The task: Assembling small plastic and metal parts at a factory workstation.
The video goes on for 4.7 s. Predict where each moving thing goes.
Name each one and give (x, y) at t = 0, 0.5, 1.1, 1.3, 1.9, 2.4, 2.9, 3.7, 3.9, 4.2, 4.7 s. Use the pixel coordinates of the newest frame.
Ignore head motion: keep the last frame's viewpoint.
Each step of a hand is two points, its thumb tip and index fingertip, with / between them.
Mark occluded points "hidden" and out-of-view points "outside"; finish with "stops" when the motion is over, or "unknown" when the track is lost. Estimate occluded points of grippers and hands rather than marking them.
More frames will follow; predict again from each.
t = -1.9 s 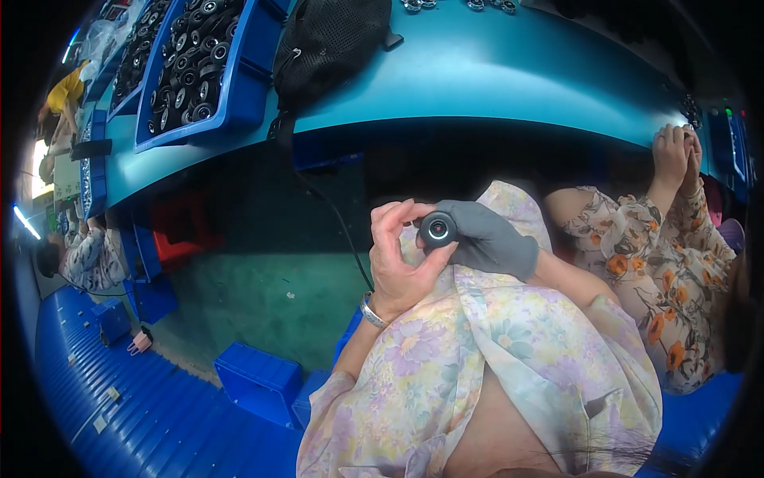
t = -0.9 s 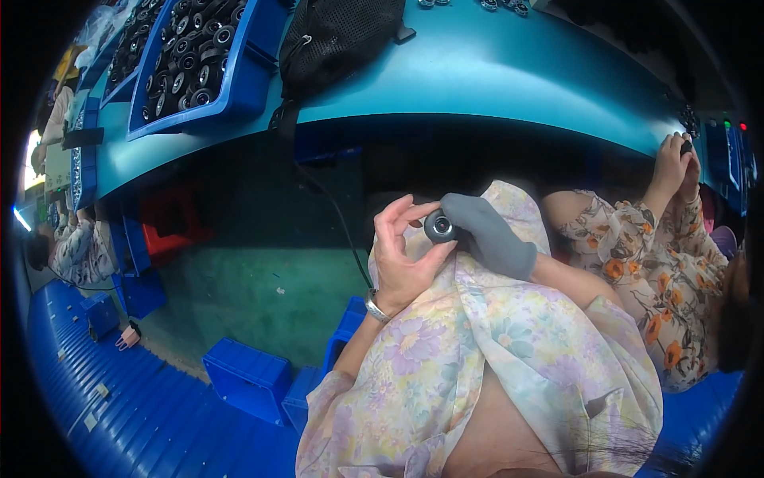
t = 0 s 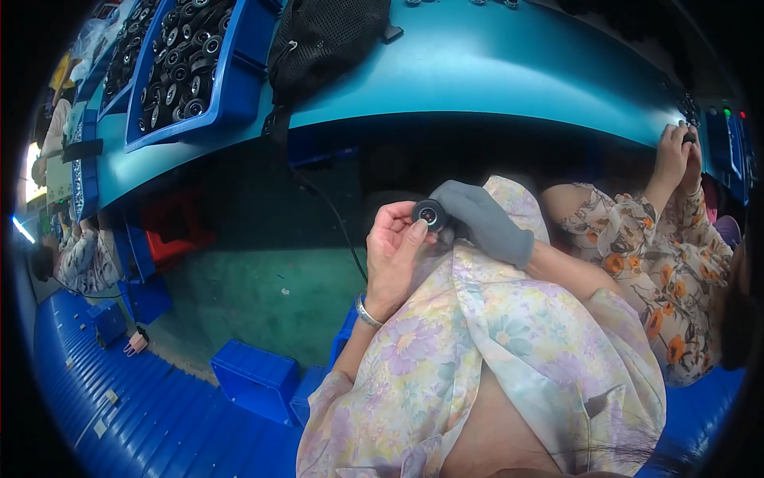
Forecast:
black toy wheel with chrome hub: (429, 216) (430, 228) (410, 190) (392, 158) hidden hidden hidden hidden hidden hidden hidden
left hand: (427, 223)/(422, 207) (418, 221)/(430, 227) (402, 215)/(414, 212) (407, 220)/(414, 215) (415, 210)/(421, 207) (410, 206)/(415, 200) (418, 189)/(413, 180) (452, 193)/(443, 175) (443, 200)/(433, 183) (444, 196)/(435, 179) (460, 204)/(453, 186)
right hand: (442, 205)/(437, 214) (440, 224)/(441, 230) (410, 184)/(420, 198) (395, 150)/(401, 165) (443, 78)/(439, 78) (428, 11)/(424, 9) (462, 15)/(460, 15) (557, 43)/(555, 41) (575, 13)/(578, 8) (571, 13)/(573, 8) (604, 24)/(593, 18)

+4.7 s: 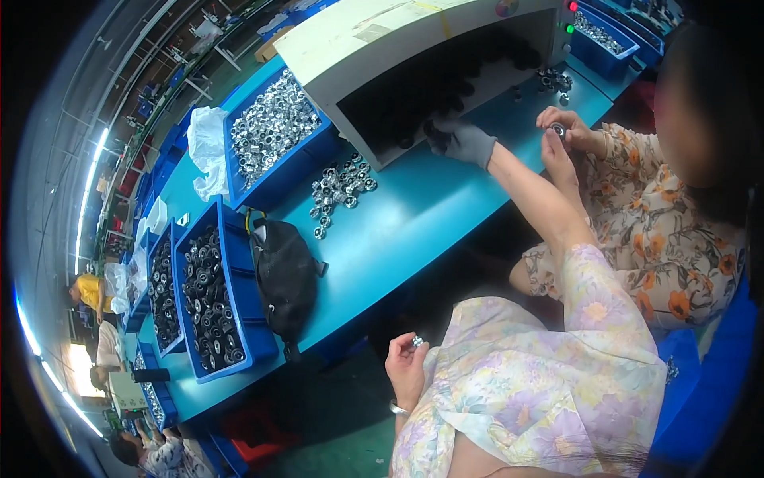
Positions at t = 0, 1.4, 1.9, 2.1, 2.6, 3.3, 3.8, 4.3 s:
small chrome wheel hub: (417, 342) (470, 323) stops
black rubber tire: (437, 140) (519, 216) (519, 217) (518, 216) (516, 214) (484, 232) (481, 236) (483, 241)
left hand: (427, 346)/(416, 337) (478, 332)/(469, 318) (480, 334)/(472, 320) (481, 334)/(472, 321) (480, 333)/(472, 319) (472, 332)/(464, 319) stops
right hand: (436, 121)/(429, 123) (546, 212)/(506, 200) (545, 214)/(506, 199) (543, 212)/(505, 199) (540, 208)/(505, 198) (480, 249)/(482, 217) (479, 252)/(483, 220) (481, 258)/(486, 225)

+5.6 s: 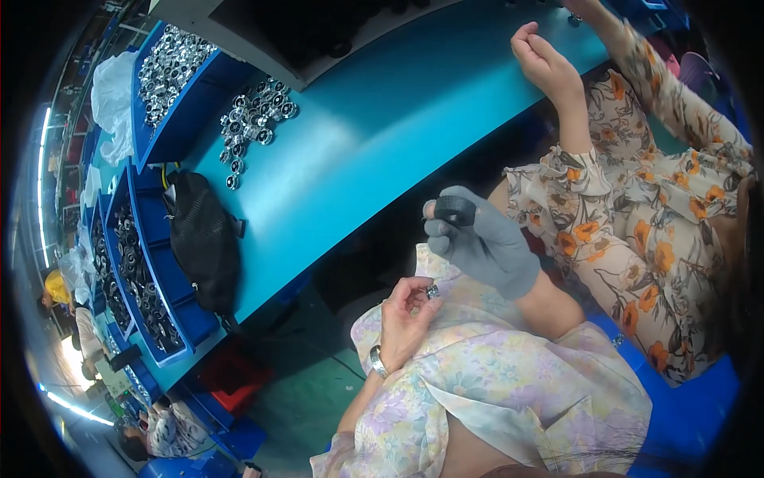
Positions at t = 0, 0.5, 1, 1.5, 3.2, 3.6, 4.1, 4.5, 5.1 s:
small chrome wheel hub: (432, 292) (433, 291) (432, 292) (427, 295) (359, 342) (355, 344) (344, 351) (356, 346) (356, 349)
black rubber tire: (455, 212) (443, 215) (438, 230) (427, 238) (381, 318) (359, 340) (354, 341) (354, 338) (351, 347)
left hand: (440, 302)/(430, 286) (440, 300)/(430, 285) (438, 303)/(429, 289) (436, 305)/(424, 292) (360, 354)/(353, 329) (371, 351)/(346, 337) (365, 362)/(341, 342) (372, 347)/(353, 338) (364, 362)/(339, 341)
right hand: (484, 208)/(445, 196) (468, 199)/(436, 208) (464, 207)/(428, 224) (452, 215)/(415, 233) (389, 329)/(372, 306) (368, 354)/(348, 331) (359, 361)/(341, 332) stops

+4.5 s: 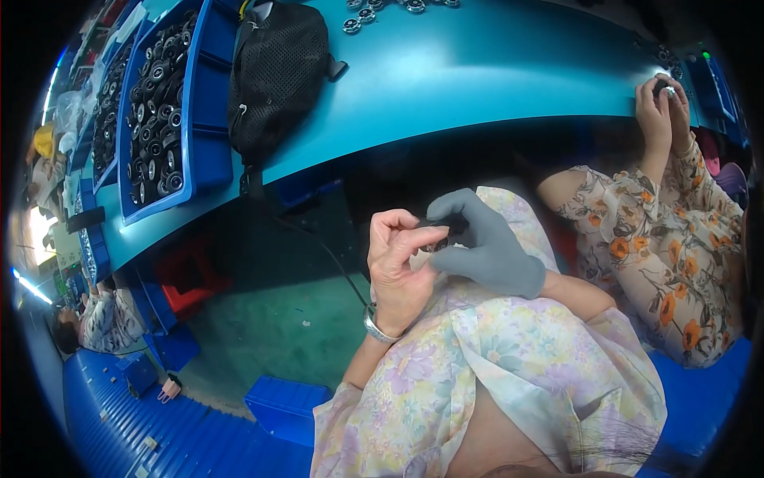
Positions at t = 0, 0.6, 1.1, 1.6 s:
small chrome wheel hub: (437, 244) (436, 247) (433, 243) (426, 230)
black rubber tire: (439, 233) (430, 244) (429, 240) (422, 228)
left hand: (447, 254)/(442, 232) (438, 267)/(417, 232) (431, 256)/(420, 226) (430, 244)/(417, 219)
right hand: (439, 256)/(433, 219) (435, 262)/(423, 224) (434, 247)/(428, 227) (428, 231)/(422, 215)

